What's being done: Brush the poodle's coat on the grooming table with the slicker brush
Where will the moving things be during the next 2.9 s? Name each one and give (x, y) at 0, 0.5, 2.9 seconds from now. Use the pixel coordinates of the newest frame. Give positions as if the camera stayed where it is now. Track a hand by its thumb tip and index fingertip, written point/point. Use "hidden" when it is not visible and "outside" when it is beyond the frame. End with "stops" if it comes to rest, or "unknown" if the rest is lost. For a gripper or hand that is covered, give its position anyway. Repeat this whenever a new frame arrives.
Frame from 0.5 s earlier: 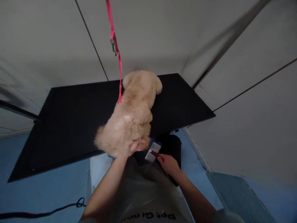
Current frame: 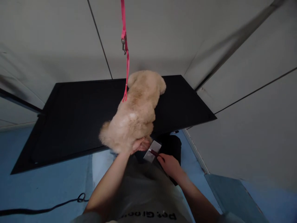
slicker brush with red handle: (153, 152) (153, 156) (145, 141)
left hand: (144, 138)/(149, 143) (141, 141)/(143, 141) (137, 135)/(142, 136)
right hand: (158, 157)/(158, 160) (158, 162)/(158, 166) (147, 157)/(147, 161)

